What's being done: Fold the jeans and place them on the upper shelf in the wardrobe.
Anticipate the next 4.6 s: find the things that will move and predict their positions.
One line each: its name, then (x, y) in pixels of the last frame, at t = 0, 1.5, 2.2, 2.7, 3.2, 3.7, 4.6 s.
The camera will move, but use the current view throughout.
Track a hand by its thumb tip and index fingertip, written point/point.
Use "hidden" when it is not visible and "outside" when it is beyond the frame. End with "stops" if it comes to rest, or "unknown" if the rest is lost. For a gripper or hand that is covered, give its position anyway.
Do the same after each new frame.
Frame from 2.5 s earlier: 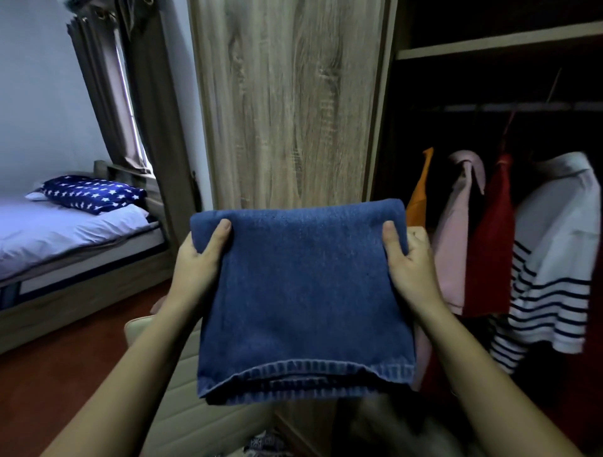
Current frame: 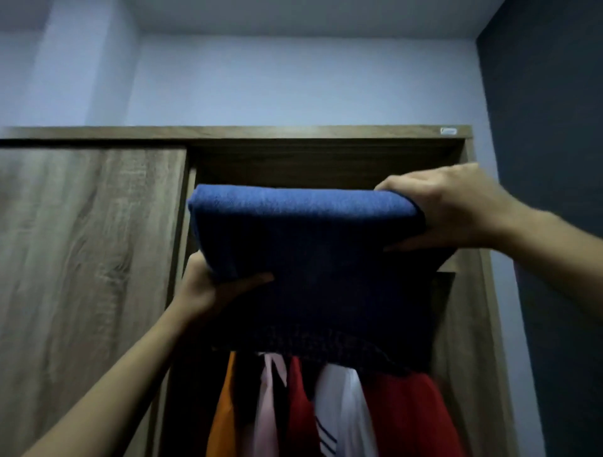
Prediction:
blue jeans: (316, 269) (341, 225) (366, 216) (354, 219) (356, 235) (344, 236) (393, 255)
left hand: (267, 284)/(255, 259) (357, 270)/(347, 260) (338, 217)/(318, 202) (323, 235)/(302, 215) (329, 244)/(315, 224) (326, 250)/(321, 225) (379, 261)/(372, 238)
right hand: (384, 259)/(369, 206) (376, 209)/(378, 191) (378, 241)/(425, 187) (384, 225)/(381, 206) (397, 263)/(380, 233) (361, 254)/(365, 225) (404, 273)/(408, 240)

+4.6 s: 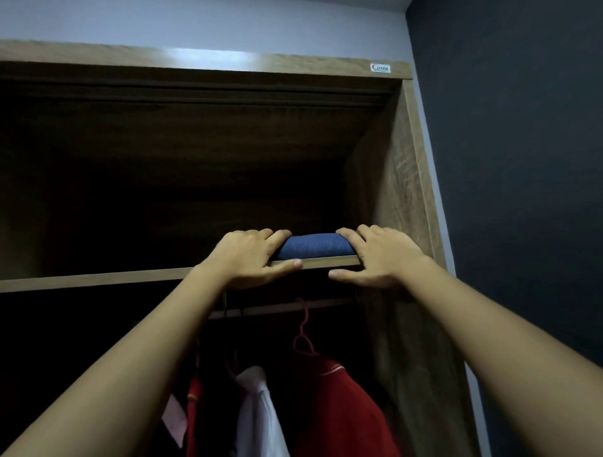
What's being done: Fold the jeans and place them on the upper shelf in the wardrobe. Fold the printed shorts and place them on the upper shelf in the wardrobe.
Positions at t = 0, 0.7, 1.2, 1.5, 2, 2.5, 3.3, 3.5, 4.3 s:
left hand: (298, 256)/(292, 224) (116, 404)/(136, 375) unknown
right hand: (331, 270)/(338, 224) (222, 432)/(213, 355) unknown

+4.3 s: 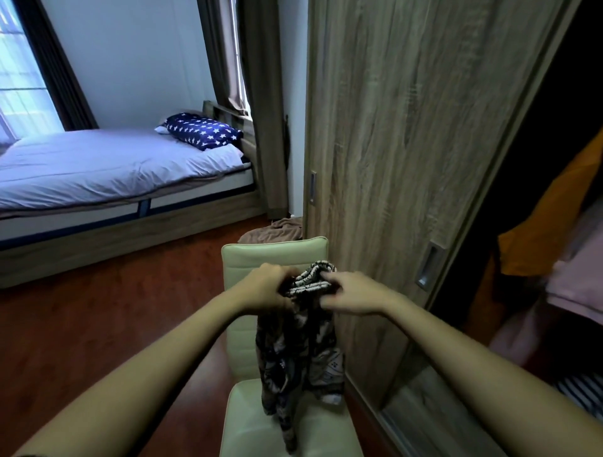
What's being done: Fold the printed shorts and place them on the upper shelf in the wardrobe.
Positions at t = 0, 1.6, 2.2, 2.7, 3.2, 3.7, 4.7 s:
elephant-print shorts: (300, 344) (259, 321) (258, 423) (267, 430) (281, 441) (280, 445) (289, 439)
left hand: (292, 306)/(301, 278) (195, 260)/(178, 270) (206, 379)/(187, 399) (237, 387)/(219, 389) (289, 431)/(270, 414) (255, 433)/(238, 415) outside

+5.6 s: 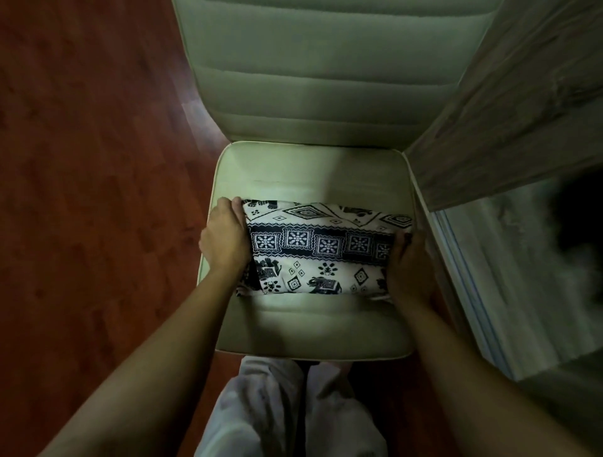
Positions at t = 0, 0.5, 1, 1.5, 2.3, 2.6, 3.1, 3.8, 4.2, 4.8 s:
elephant-print shorts: (318, 248) (317, 249) (319, 249) (360, 177) hidden hidden hidden hidden hidden hidden
left hand: (231, 196)/(224, 205) (287, 272)/(272, 239) (276, 246)/(245, 242) (289, 165)/(256, 125) unknown
right hand: (401, 230)/(411, 232) (345, 262)/(359, 230) (350, 256)/(395, 250) (440, 182)/(471, 163) unknown

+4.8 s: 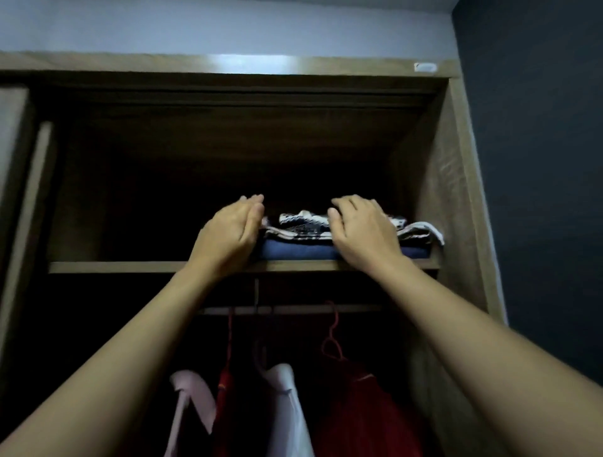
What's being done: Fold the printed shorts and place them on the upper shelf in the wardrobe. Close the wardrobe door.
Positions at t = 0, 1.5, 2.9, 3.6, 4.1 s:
wooden sliding wardrobe door: (9, 141) outside outside outside outside
left hand: (254, 208)/(257, 196) outside outside outside outside
right hand: (324, 213)/(326, 209) outside outside outside outside

